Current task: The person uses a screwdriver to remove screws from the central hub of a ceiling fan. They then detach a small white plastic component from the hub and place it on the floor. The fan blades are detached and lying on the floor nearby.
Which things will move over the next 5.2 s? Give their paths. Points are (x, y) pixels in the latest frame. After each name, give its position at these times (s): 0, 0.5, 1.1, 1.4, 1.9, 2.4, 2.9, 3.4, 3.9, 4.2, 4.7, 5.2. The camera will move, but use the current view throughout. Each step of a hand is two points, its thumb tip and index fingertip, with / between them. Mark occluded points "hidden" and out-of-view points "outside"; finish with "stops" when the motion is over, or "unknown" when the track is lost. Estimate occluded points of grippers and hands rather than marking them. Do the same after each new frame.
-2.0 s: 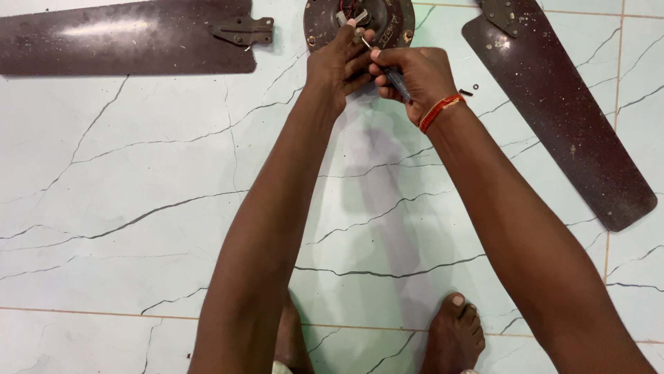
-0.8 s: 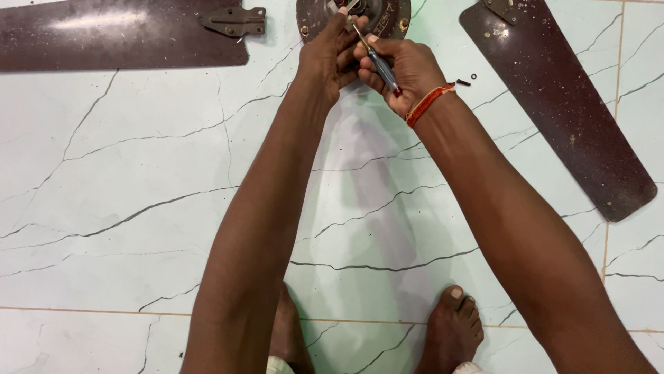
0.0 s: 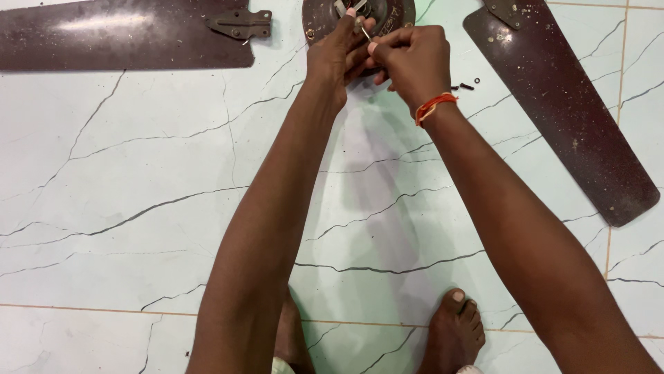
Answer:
screwdriver with red-capped handle: (380, 56) (387, 49) (389, 51) (388, 55) (393, 77) (394, 73) (397, 70) (398, 84) (396, 71) (396, 42) stops
small white plastic connector with loop: (351, 14) (355, 10) (360, 9) (363, 10) (368, 8) (369, 6) (373, 10) (377, 11) (361, 9) (357, 10) (351, 7) (348, 9)
left hand: (350, 12)/(363, 22) (356, 11)/(367, 18) (362, 11)/(374, 21) (365, 10)/(378, 24) (368, 11)/(383, 24) (371, 7)/(385, 23) (373, 14)/(386, 34) (374, 16)/(390, 33) (359, 10)/(373, 25) (357, 4)/(370, 23) stops
right hand: (375, 46)/(373, 50) (381, 41)/(379, 57) (381, 47)/(384, 57) (379, 43)/(377, 55) (385, 42)/(375, 51) (376, 44)/(382, 51) (388, 42)/(384, 56) (391, 45)/(383, 54) (385, 41)/(377, 54) (380, 34)/(381, 28) (379, 30)/(383, 28) (378, 28)/(383, 26)

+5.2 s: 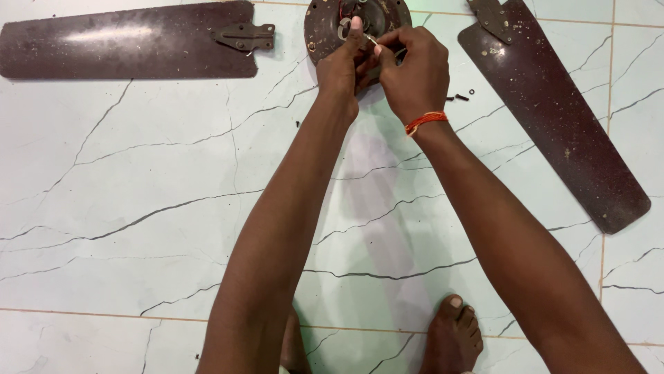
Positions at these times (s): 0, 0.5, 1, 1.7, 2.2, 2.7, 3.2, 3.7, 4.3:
screwdriver with red-capped handle: (397, 56) (398, 57) (399, 58) (402, 101) (393, 110) (388, 105) (384, 105) (389, 98) (396, 65)
small white plastic connector with loop: (349, 29) (351, 32) (352, 34) (359, 42) (362, 42) (368, 38) (373, 33) (363, 27) (364, 27)
left hand: (355, 22)/(367, 46) (365, 26)/(372, 52) (371, 37)/(371, 56) (374, 48)/(370, 66) (371, 48)/(372, 69) (365, 40)/(380, 51) (363, 45)/(388, 45) (352, 35)/(380, 36) (352, 31)/(377, 24)
right hand: (378, 47)/(383, 45) (381, 50)/(384, 49) (381, 56)/(388, 57) (386, 71)/(380, 77) (379, 73)/(374, 78) (377, 65)/(368, 71) (377, 67)/(368, 71) (375, 62)/(368, 71) (371, 56)/(370, 63)

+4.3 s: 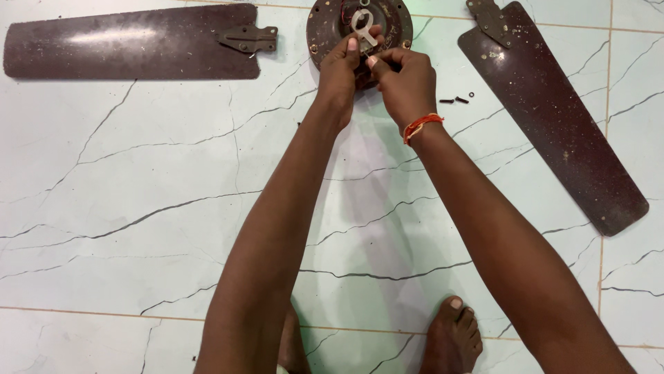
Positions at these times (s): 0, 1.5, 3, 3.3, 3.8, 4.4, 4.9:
screwdriver with red-capped handle: (394, 69) (422, 95) (432, 80) (428, 81) hidden hidden (427, 78)
small white plastic connector with loop: (363, 30) (381, 43) (380, 49) (376, 54) (381, 61) (381, 63) (372, 58)
left hand: (351, 35)/(376, 28) (363, 45)/(383, 53) (372, 31)/(386, 54) (366, 39)/(377, 64) (372, 36)/(378, 63) (373, 33)/(376, 59) (363, 34)/(370, 55)
right hand: (370, 60)/(369, 67) (379, 66)/(379, 65) (395, 54)/(390, 59) (391, 58)/(388, 62) (389, 56)/(383, 72) (388, 58)/(381, 71) (380, 58)/(387, 56)

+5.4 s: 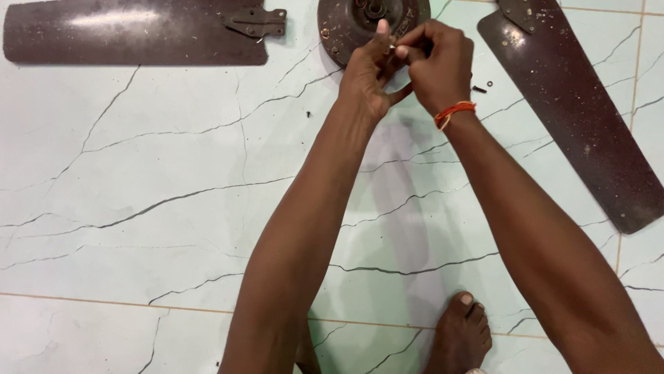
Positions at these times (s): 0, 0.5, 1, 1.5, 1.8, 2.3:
screwdriver with red-capped handle: (432, 72) (423, 79) (454, 53) (447, 61) (443, 65) (436, 72)
small white plastic connector with loop: (392, 44) (398, 45) (390, 49) (395, 43) (393, 29) (378, 30)
left hand: (382, 22)/(391, 41) (389, 24)/(396, 40) (381, 31)/(389, 48) (387, 26)/(396, 38) (383, 28)/(392, 24) (374, 44)/(392, 32)
right hand: (404, 48)/(402, 45) (402, 57)/(399, 59) (405, 48)/(405, 50) (399, 50)/(404, 51) (398, 52)/(402, 55) (396, 56)/(396, 49)

